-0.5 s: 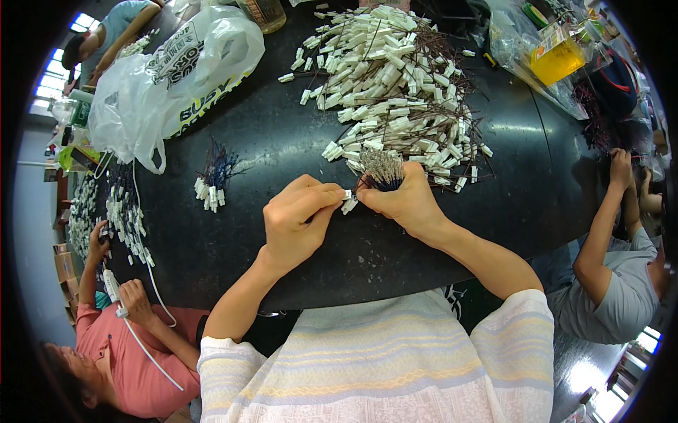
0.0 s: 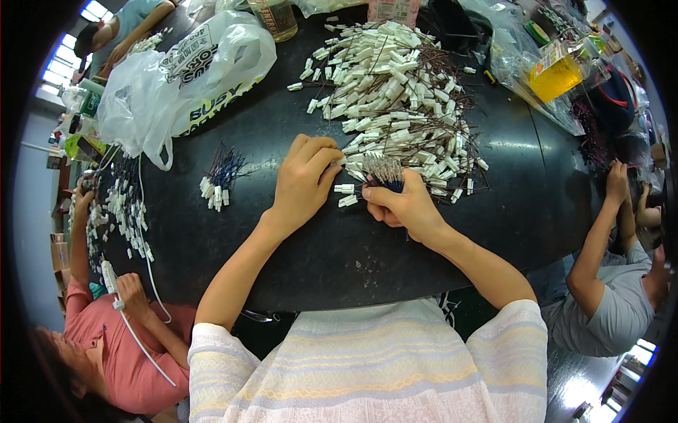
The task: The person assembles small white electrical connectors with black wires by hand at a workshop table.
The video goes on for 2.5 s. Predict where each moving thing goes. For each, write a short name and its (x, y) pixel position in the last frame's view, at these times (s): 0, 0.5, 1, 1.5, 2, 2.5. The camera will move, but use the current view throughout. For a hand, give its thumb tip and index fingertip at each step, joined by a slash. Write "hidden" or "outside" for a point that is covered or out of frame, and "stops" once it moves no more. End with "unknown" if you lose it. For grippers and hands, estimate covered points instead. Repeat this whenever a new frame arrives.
small white connector with wire: (344, 188) (339, 205) (340, 203) (337, 206) (337, 207) hidden
small white connector with wire: (339, 162) (327, 182) (338, 193) (342, 195) (333, 201) (333, 204)
small white connector with wire: (333, 155) (333, 155) (333, 155) (333, 155) (328, 176) (325, 183)
left hand: (334, 167)/(337, 155) (326, 188)/(324, 177) (331, 199)/(334, 188) (329, 192)/(330, 177) (327, 181)/(328, 173) (324, 190)/(326, 179)

